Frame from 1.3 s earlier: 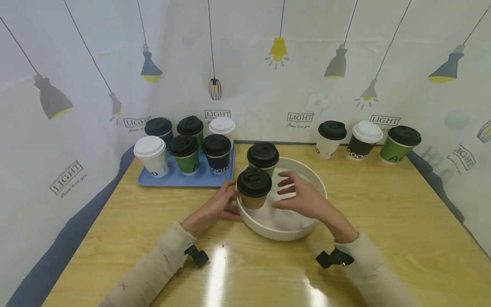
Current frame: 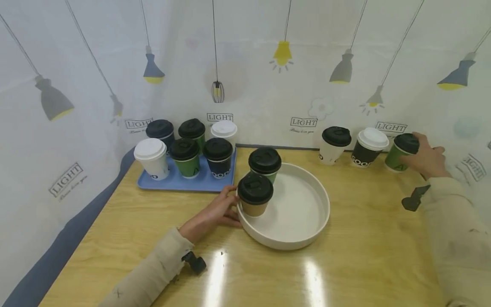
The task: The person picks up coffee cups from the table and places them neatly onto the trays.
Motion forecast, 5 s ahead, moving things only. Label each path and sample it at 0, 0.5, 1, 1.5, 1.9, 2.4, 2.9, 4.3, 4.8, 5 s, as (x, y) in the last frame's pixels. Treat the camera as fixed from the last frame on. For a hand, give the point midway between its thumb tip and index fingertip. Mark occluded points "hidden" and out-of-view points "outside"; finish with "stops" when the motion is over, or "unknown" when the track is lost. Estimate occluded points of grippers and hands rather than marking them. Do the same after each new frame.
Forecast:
green paper cup with black lid: (402, 152) (401, 155) (395, 170) (377, 178) (354, 181) (356, 171) (339, 151) (298, 172) stops
right hand: (402, 144) (399, 148) (390, 159) (371, 167) (351, 171) (352, 163) (336, 148) (297, 166) stops

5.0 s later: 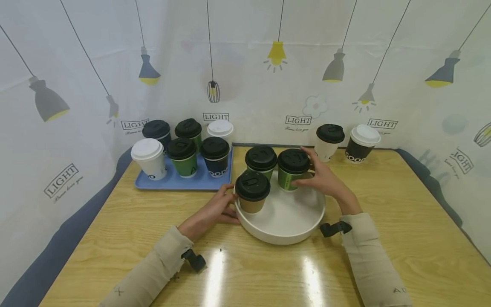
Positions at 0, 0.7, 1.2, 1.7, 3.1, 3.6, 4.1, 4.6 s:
black paper cup with white lid: (362, 143) (362, 143) (361, 143) (359, 143) (361, 163) (332, 166) (292, 196) (285, 205)
right hand: (296, 164) (344, 148) (360, 139) (355, 137) (355, 155) (328, 160) (290, 191) (283, 201)

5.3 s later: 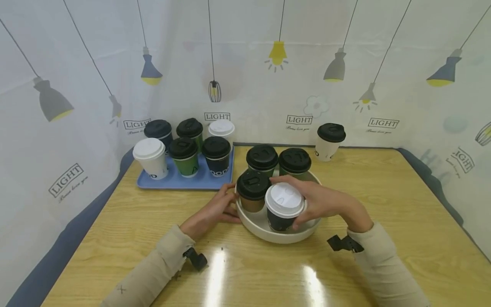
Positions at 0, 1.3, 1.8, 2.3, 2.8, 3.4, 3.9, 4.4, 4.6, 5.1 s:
white paper cup with black lid: (329, 142) (328, 142) (326, 141) (329, 148) (338, 157) (331, 172) (317, 190) stops
left hand: (239, 188) (239, 189) (238, 188) (239, 189) (239, 188) (239, 188) (239, 188) (238, 188) (238, 188) (240, 200)
right hand: (281, 201) (328, 132) (320, 132) (324, 138) (331, 147) (324, 165) (307, 185) (315, 181) (324, 183) (317, 209)

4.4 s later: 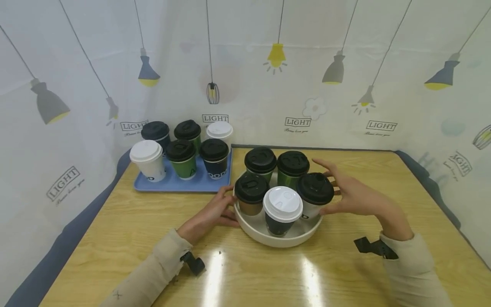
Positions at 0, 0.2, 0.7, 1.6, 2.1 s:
brown paper cup with black lid: (250, 194) (250, 194) (250, 194) (257, 174) (259, 158)
green paper cup with black lid: (292, 169) (292, 169) (292, 169) (298, 153) (300, 141)
black paper cup with white lid: (282, 210) (282, 210) (282, 210) (285, 188) (282, 171)
white paper cup with black lid: (315, 194) (315, 194) (315, 194) (316, 178) (313, 165)
round white tray: (278, 206) (278, 206) (280, 206) (284, 187) (284, 173)
green paper cup with black lid: (260, 163) (260, 163) (260, 163) (269, 148) (273, 135)
left hand: (237, 191) (236, 190) (238, 202) (242, 186) (252, 181)
right hand: (313, 185) (321, 186) (314, 211) (317, 187) (315, 179)

